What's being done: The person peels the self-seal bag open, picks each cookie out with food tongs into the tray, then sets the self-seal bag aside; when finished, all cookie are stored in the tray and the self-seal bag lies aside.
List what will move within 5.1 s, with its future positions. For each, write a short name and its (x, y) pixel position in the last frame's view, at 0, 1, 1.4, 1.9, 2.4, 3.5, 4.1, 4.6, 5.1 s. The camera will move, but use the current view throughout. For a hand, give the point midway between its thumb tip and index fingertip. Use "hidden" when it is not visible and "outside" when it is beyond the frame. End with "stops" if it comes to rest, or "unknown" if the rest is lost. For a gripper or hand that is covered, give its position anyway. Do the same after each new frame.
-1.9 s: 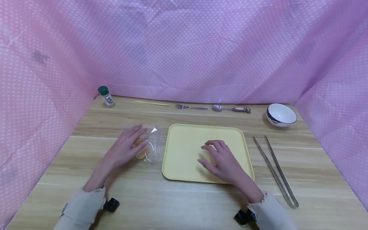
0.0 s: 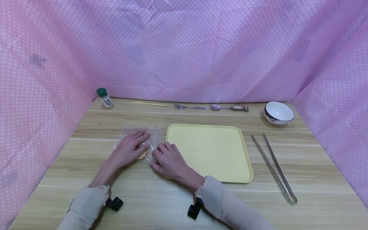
right hand: (150, 161) (154, 158) (157, 157) (161, 159) (156, 160) (162, 159) (163, 161) (162, 160) (159, 156)

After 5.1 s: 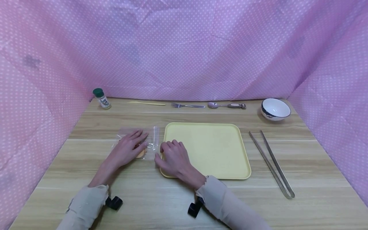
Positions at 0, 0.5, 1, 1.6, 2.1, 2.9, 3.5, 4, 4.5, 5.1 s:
right hand: (157, 155) (156, 152) (156, 150) (161, 149) (163, 148) (160, 147) (157, 143) (159, 141) (163, 141) (165, 141)

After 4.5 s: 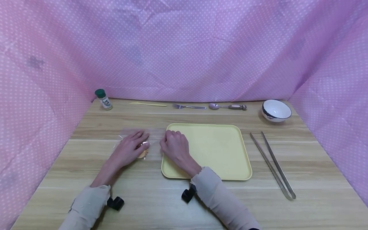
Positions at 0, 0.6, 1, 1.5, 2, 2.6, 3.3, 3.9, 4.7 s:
right hand: (164, 141) (166, 141) (168, 141) (175, 140) (179, 140) (191, 141) (223, 143) (245, 146) (268, 155)

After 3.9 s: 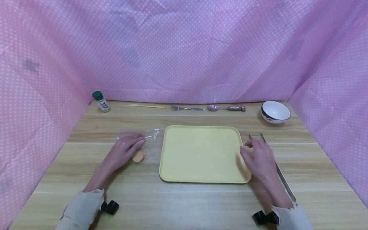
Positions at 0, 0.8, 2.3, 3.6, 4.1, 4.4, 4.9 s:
metal food tongs: (276, 169) (276, 169) (272, 167) (275, 164) (274, 163) (270, 160) (258, 156)
right hand: (244, 148) (267, 158) (276, 172) (282, 170) (282, 168) (277, 166) (262, 160)

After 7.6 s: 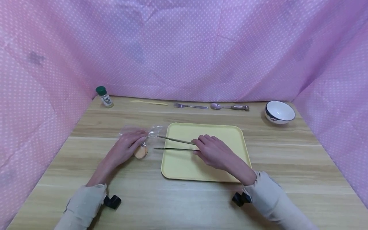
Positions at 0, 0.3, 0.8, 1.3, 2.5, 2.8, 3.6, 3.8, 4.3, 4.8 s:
metal food tongs: (193, 147) (188, 148) (183, 149) (179, 149) (177, 149) stops
right hand: (192, 149) (188, 150) (184, 151) (181, 151) (178, 150) stops

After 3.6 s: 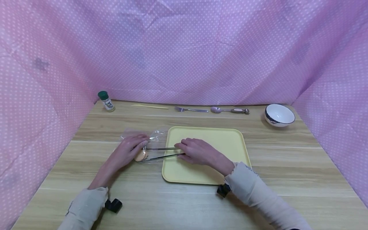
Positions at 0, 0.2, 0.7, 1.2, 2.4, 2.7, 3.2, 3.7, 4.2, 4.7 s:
metal food tongs: (174, 151) (174, 151) (175, 151) (177, 151) (186, 149) (189, 150) (197, 150) (204, 147) (214, 143) (214, 143)
round golden cookie: (140, 155) (140, 154) (140, 154) (142, 153) (151, 150) (154, 149) (161, 148) (169, 142) (179, 136) (179, 136)
right hand: (176, 153) (175, 153) (176, 153) (178, 153) (188, 152) (191, 152) (199, 152) (206, 150) (214, 146) (213, 146)

